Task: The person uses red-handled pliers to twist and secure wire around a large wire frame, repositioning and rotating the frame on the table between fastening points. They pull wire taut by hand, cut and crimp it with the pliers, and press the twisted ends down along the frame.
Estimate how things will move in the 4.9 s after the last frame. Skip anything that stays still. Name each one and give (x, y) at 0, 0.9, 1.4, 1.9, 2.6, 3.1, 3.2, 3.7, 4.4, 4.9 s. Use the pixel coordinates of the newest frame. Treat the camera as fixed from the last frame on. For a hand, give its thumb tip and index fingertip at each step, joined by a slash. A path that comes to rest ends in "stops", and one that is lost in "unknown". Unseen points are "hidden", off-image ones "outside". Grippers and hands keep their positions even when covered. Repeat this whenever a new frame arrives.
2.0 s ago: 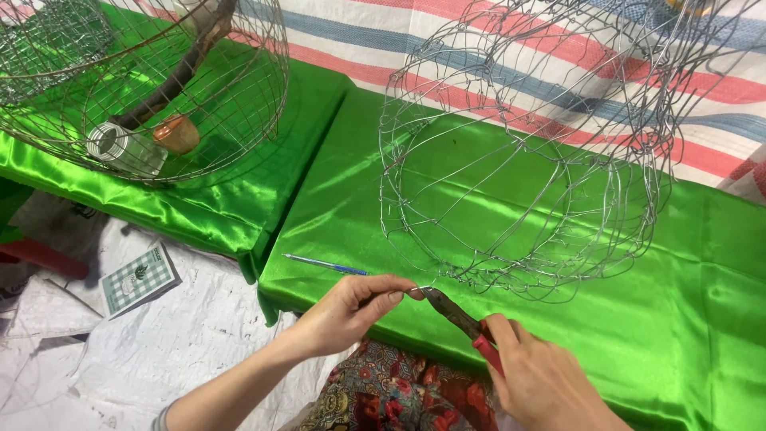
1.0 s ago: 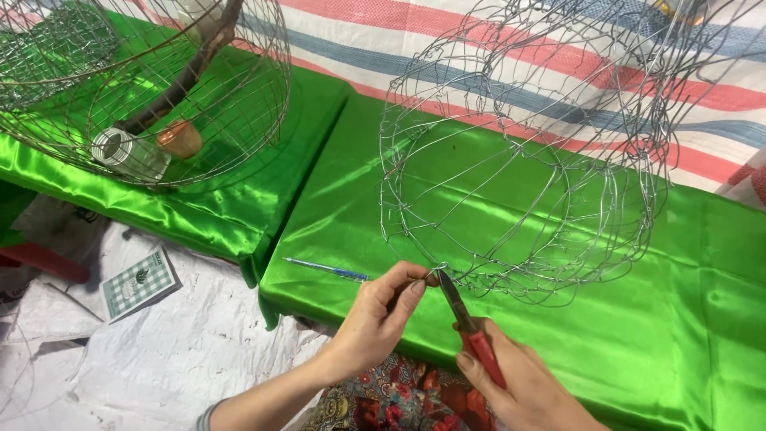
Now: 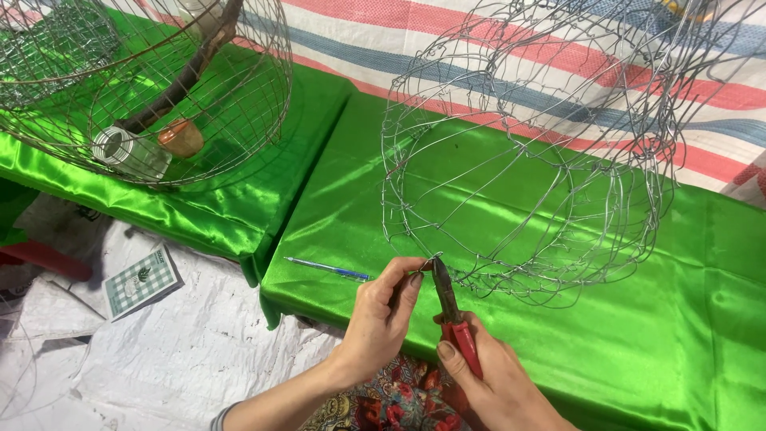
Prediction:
red-handled pliers: (455, 323) (458, 324) (469, 325) (479, 341) (500, 325) (462, 317) (462, 317) (458, 322) (456, 323) (452, 327)
thin wire strand with hooked end: (425, 265) (424, 264) (425, 266) (421, 292) (414, 259) (423, 250) stops
left hand: (419, 281)/(430, 270) (416, 281)/(429, 268) (412, 282)/(434, 263) (379, 298)/(421, 278) (409, 272)/(428, 277) (413, 266)/(429, 255) (415, 267)/(430, 256) (414, 263)/(429, 247) stops
right hand: (438, 345)/(439, 344) (441, 344)/(444, 348) (467, 343)/(473, 324) (487, 353)/(500, 328) (491, 350)/(492, 356) (468, 337)/(429, 344) (470, 335)/(428, 344) (465, 337)/(424, 348) stops

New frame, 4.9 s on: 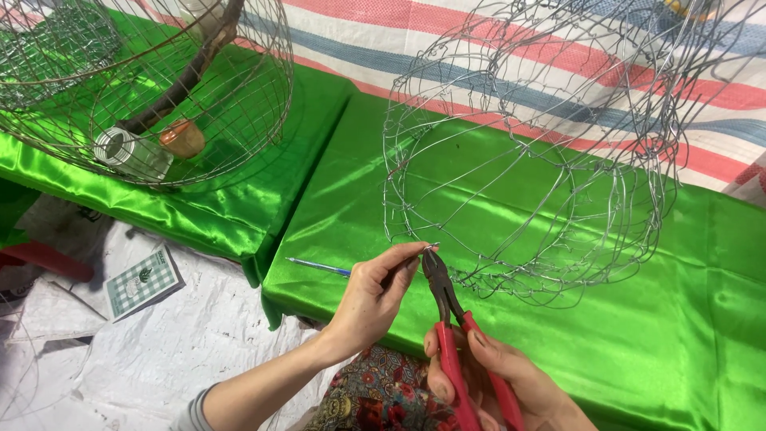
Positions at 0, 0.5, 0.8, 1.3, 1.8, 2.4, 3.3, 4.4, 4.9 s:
red-handled pliers: (456, 326) (458, 326) (460, 325) (462, 340) (454, 345) (461, 323) (702, 188) (712, 163) outside
large silver wire frame: (536, 146) (536, 146) (536, 146) (536, 146) (536, 146) (536, 146) (518, 139) (517, 139) (627, 172)
thin wire strand with hooked end: (426, 249) (428, 247) (427, 246) (428, 258) (407, 257) (398, 245) (421, 67) (462, 72) hidden
left hand: (415, 265)/(432, 248) (413, 265)/(429, 242) (413, 265)/(429, 243) (415, 279)/(434, 266) (399, 267)/(417, 273) (388, 256)/(404, 262) (440, 118)/(427, 93) (446, 88)/(462, 98) (596, 89)/(620, 102)
right hand: (469, 337)/(428, 350) (472, 334)/(434, 349) (469, 330)/(446, 356) (462, 349)/(446, 376) (443, 365)/(437, 386) (455, 350)/(462, 346) (666, 205)/(681, 191) (683, 175)/(689, 170) outside

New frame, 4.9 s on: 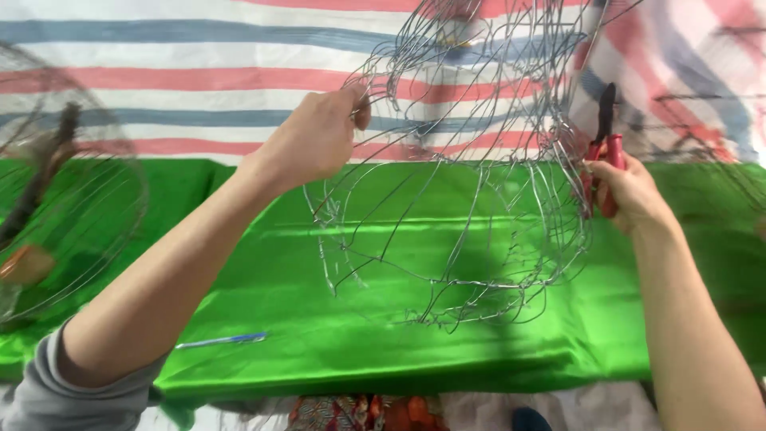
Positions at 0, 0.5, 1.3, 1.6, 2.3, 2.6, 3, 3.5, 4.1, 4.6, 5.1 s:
red-handled pliers: (604, 146) (702, 187) (493, 243) (382, 272) (313, 263) (321, 264) (328, 258) (334, 259) (330, 267) (335, 274) (343, 274)
large silver wire frame: (461, 168) (540, 186) (542, 206) stops
thin wire strand with hooked end: hidden hidden (367, 141) (305, 217) (289, 216) (295, 218) (296, 222) (300, 224) (300, 229) (298, 242) (292, 253)
left hand: (336, 122)/(360, 127) (441, 144)/(466, 145) (374, 170)/(374, 134) (289, 220)/(308, 220) (280, 225)/(292, 215) (289, 230)/(299, 219) (294, 236)/(303, 221) (297, 239)/(305, 223) (295, 243)/(305, 227) (295, 251)/(308, 239) (281, 258)/(301, 252)
right hand: (586, 165)/(594, 159) (677, 196)/(679, 193) unknown

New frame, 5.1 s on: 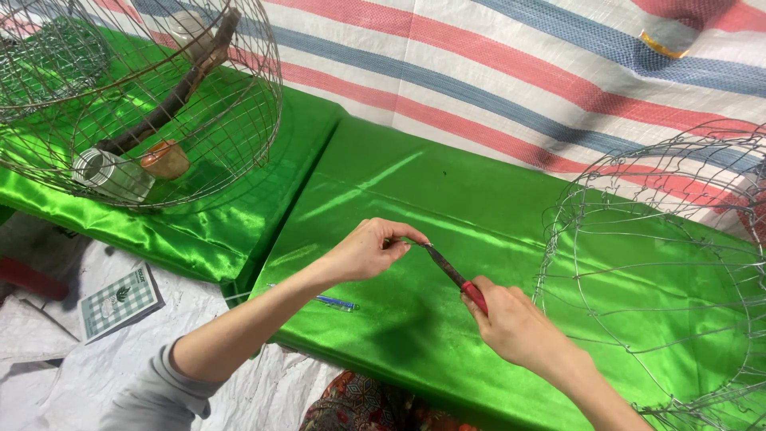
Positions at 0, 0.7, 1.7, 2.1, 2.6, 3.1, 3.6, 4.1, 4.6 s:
red-handled pliers: (467, 287) (466, 263) (468, 266) (476, 262) (470, 265) (463, 265) (461, 274) (434, 270) (439, 267)
thin wire strand with hooked end: (419, 243) (419, 224) (418, 223) (424, 223) (426, 229) (425, 228) (422, 235) (424, 223) (422, 225)
left hand: (406, 244)/(428, 246) (406, 233)/(425, 222) (411, 227)/(424, 224) (416, 227)/(427, 231) (420, 234)/(432, 233) (420, 235)/(430, 229) (415, 240)/(430, 238) (417, 229)/(424, 224) (408, 231)/(422, 228)
right hand: (466, 301)/(477, 320) (472, 276)/(484, 277) (462, 275)/(477, 270) (471, 274)/(492, 253) (466, 278)/(487, 252) (457, 276)/(477, 269) (461, 297)/(461, 294) (429, 288)/(422, 278) (433, 287)/(428, 278)

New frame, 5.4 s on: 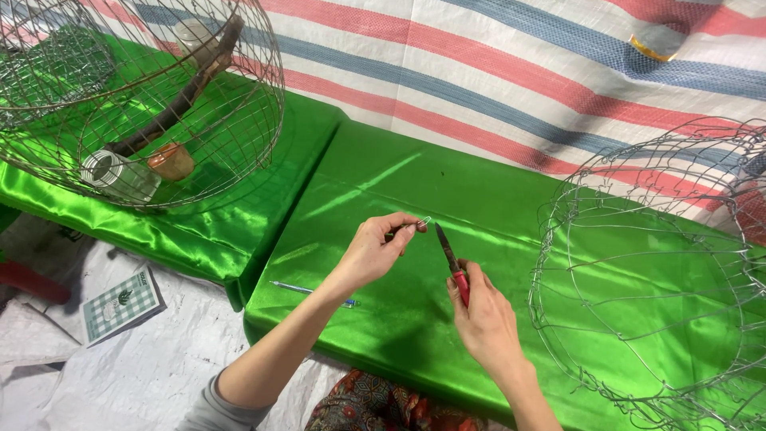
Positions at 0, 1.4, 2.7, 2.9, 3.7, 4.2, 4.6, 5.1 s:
red-handled pliers: (457, 273) (453, 275) (450, 281) (446, 280) (457, 281) (460, 288) (459, 288) (501, 314)
thin wire strand with hooked end: (421, 224) (419, 247) (425, 235) (425, 235) (425, 247) (412, 223) (421, 229) (443, 251)
left hand: (411, 228)/(425, 232) (417, 250)/(425, 261) (413, 241)/(423, 235) (413, 244)/(424, 232) (411, 256)/(428, 256) (397, 239)/(413, 238) (406, 242)/(421, 241) (432, 260)/(450, 261)
right hand: (450, 282)/(457, 270) (453, 291)/(459, 258) (439, 294)/(445, 277) (439, 296)/(442, 292) (452, 296)/(459, 297) (460, 301)/(470, 285) (449, 304)/(472, 281) (460, 236)/(433, 233)

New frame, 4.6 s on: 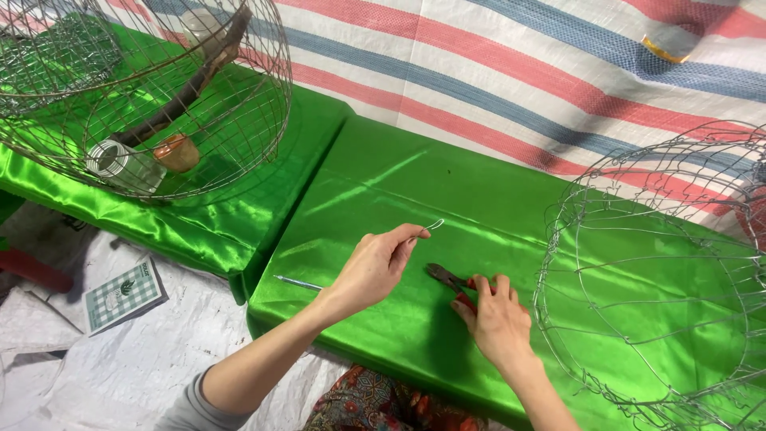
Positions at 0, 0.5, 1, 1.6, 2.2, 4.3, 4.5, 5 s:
red-handled pliers: (464, 287) (508, 309) stops
thin wire strand with hooked end: (429, 227) (450, 250) (456, 261) (447, 270) (446, 259) (479, 280) (482, 270) (364, 265)
left hand: (413, 240)/(428, 239) (439, 259)/(457, 260) (450, 264)/(471, 267) (441, 274)/(456, 279) (429, 272)/(436, 276) (462, 285)/(475, 283) (464, 280)/(474, 275) (430, 279)/(437, 279)
right hand: (454, 303)/(476, 281) (468, 236)/(440, 232) (488, 240)/(456, 258) (482, 246)/(459, 270) (477, 251)/(447, 236) unknown

